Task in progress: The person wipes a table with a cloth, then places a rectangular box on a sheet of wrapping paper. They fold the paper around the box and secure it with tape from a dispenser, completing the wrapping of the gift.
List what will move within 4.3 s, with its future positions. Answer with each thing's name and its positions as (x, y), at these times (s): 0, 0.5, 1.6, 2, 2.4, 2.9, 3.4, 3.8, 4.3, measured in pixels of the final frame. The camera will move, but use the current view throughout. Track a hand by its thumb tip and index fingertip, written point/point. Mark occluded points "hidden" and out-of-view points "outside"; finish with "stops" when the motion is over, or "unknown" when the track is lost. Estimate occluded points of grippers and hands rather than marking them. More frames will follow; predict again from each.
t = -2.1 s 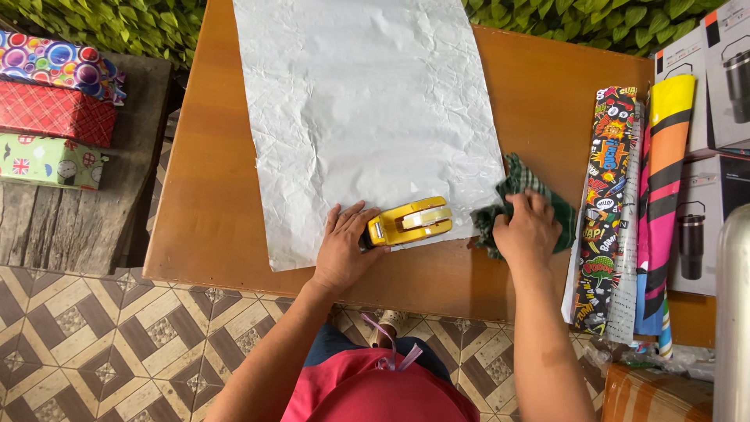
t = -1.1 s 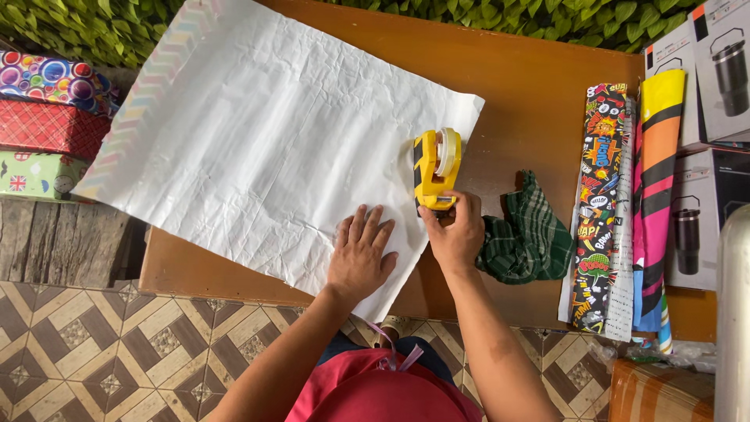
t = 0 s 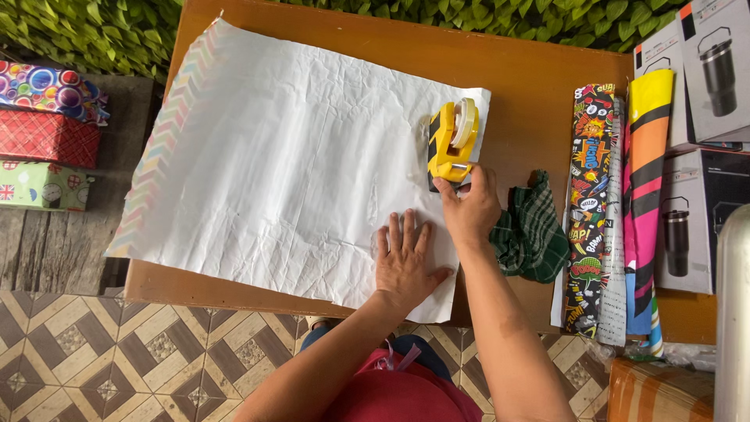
yellow tape dispenser: (451, 144) (477, 137) stops
green plaid cloth: (531, 234) (531, 234) (531, 234) (531, 234) (531, 234) (523, 216) (344, 196) (307, 224) (312, 223)
black and white tumbler box: (700, 218) (700, 218) (693, 200) outside (681, 166) (383, 162) (346, 209) (354, 187) (359, 186)
left hand: (449, 272)/(425, 221) (444, 269)/(434, 232) (597, 283)/(615, 250) (612, 280)/(627, 246) (629, 266)/(591, 161) (364, 218)/(336, 157) (314, 238)/(304, 197) (365, 277)/(279, 242) (360, 269)/(309, 225)
right hand: (432, 181)/(463, 167) (469, 188)/(508, 162) (646, 255)/(731, 248) (670, 263)/outside (600, 240)/(707, 248) (507, 233)/(531, 210) (378, 227)/(371, 201) (315, 259)/(314, 222) (325, 248)/(311, 213)

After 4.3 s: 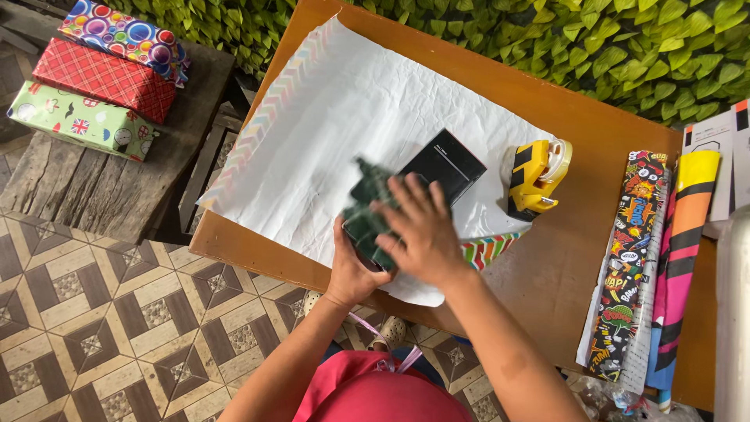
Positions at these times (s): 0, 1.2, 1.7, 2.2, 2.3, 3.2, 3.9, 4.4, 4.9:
green plaid cloth: (375, 211) (390, 202) (408, 174) (415, 164) (385, 187) (446, 190) (426, 202) (425, 191) (348, 172)
black and white tumbler box: (424, 190) (427, 196) (416, 203) (406, 205) (411, 198) (414, 183) (396, 187) (397, 187) (390, 177)
left hand: (397, 269)/(362, 214) (401, 274)/(357, 212) (396, 274)/(344, 213) (392, 272)/(344, 213) (394, 275)/(358, 217) (384, 226)/(365, 196) (387, 215)/(359, 166) (393, 210)/(359, 159) (346, 216)/(334, 172)
right hand: (377, 239)/(374, 202) (397, 223)/(397, 183) (405, 200)/(412, 163) (404, 191)/(420, 153) (385, 217)/(396, 175) (451, 212)/(451, 195) (433, 213)/(428, 196) (435, 210)/(430, 195) (374, 215)/(374, 179)

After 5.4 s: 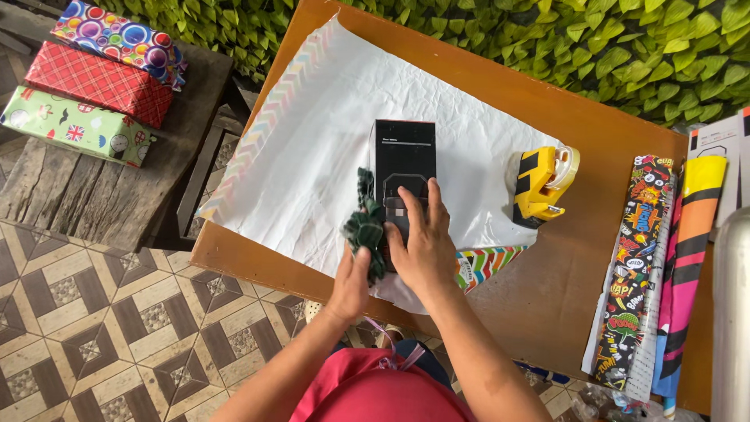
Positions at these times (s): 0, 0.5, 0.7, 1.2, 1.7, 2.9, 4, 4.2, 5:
green plaid cloth: (364, 223) (342, 153) (351, 195) (341, 159) (339, 150) (345, 179) (355, 224) (348, 176) (354, 229)
black and white tumbler box: (405, 190) (390, 196) (392, 194) (388, 196) (389, 195) (389, 191) (391, 190) (391, 193) (387, 188)
left hand: (362, 246)/(358, 220) (342, 166)/(353, 155) (355, 220)/(359, 203) (347, 178)/(354, 171) (345, 166)/(353, 155) (355, 200)/(357, 184) (365, 244)/(358, 217) (357, 200)/(362, 187) (366, 249)/(362, 223)
right hand: (388, 229)/(403, 189) (368, 243)/(392, 194) (370, 233)/(391, 190) (376, 231)/(388, 194) (379, 230)/(388, 193) stops

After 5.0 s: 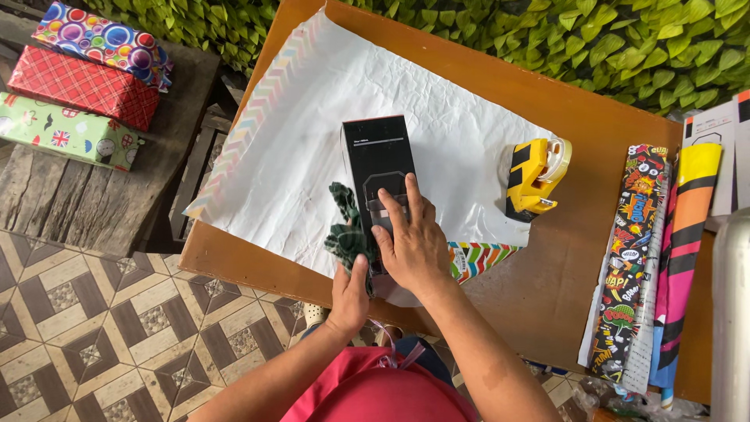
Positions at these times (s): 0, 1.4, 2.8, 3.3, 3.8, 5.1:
green plaid cloth: (349, 232) (335, 197) (275, 136) (318, 178) (327, 172) (457, 212)
black and white tumbler box: (382, 190) (390, 179) (365, 217) (412, 185) (409, 187) (386, 182)
left hand: (362, 252)/(357, 225) (333, 193)/(364, 188) (267, 147)/(278, 144) (315, 185)/(323, 180) (320, 175)/(333, 173) (422, 237)/(440, 169)
right hand: (376, 229)/(385, 191) (389, 245)/(422, 176) (407, 289)/(389, 222) (394, 231)/(392, 166) (384, 223)/(382, 169) (460, 211)/(465, 186)

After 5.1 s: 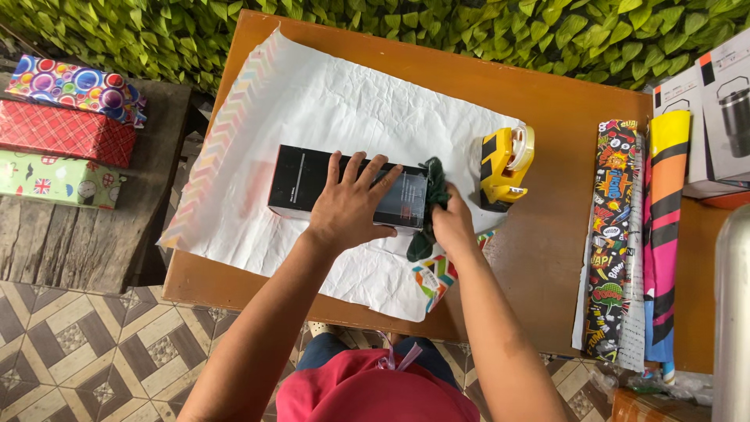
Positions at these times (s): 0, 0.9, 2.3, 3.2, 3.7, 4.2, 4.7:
green plaid cloth: (430, 205) (383, 244) (439, 204) (410, 239) (372, 284) (436, 219) (418, 211)
black and white tumbler box: (349, 188) (304, 173) (371, 216) (363, 198) (347, 175) (342, 225) (319, 242)
left hand: (394, 236)/(400, 167) (332, 185)/(303, 156) (380, 275)/(353, 183) (371, 240)/(327, 165) (362, 212)/(321, 137) (334, 270)/(339, 179) (303, 295)/(335, 227)
right hand: (433, 204)/(435, 178) (387, 241)/(377, 224) (431, 176)/(403, 168) (401, 208)/(384, 205) (388, 229)/(370, 226) (455, 206)/(445, 189) (421, 205)/(414, 196)

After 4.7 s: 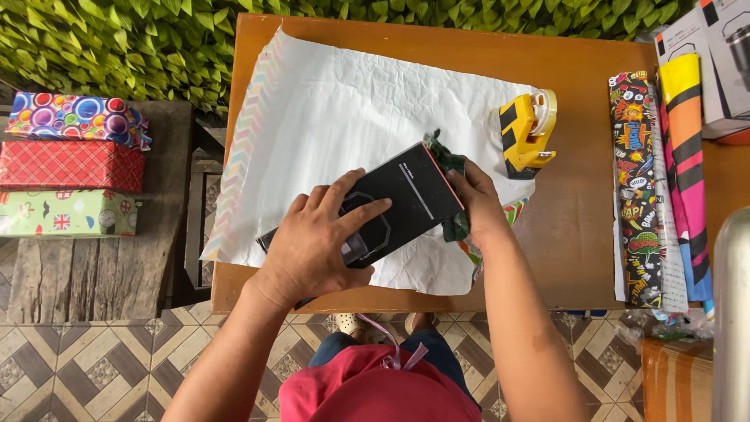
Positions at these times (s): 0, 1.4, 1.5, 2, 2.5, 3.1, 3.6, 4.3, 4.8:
white-backed chevron wrapping paper sheet: (357, 170) (399, 154) (389, 157) (366, 128) (353, 104) (354, 95) (353, 99) (359, 96) (360, 90)
yellow tape dispenser: (527, 134) (535, 132) (533, 125) (567, 102) stops
green plaid cloth: (449, 178) (597, 196) stops
black and white tumbler box: (369, 217) (454, 154) (454, 154) (428, 142) (400, 133) (384, 141) (382, 146) (385, 147) (390, 148)
left hand: (359, 272)/(382, 200) (454, 260)/(383, 206) (452, 253)/(380, 202) (374, 215)/(356, 169) (423, 187)/(393, 131) (365, 182)/(387, 135) (358, 185)/(382, 140) (418, 224)/(405, 186) (392, 217)/(381, 213)
right hand: (452, 172)/(441, 165) (512, 170)/(538, 155) (518, 166)/(542, 152) (556, 147)/(592, 133) (446, 219)/(443, 202) (440, 225)/(430, 217) (438, 226)/(429, 218) (449, 224)/(444, 214) (464, 196)/(472, 190)

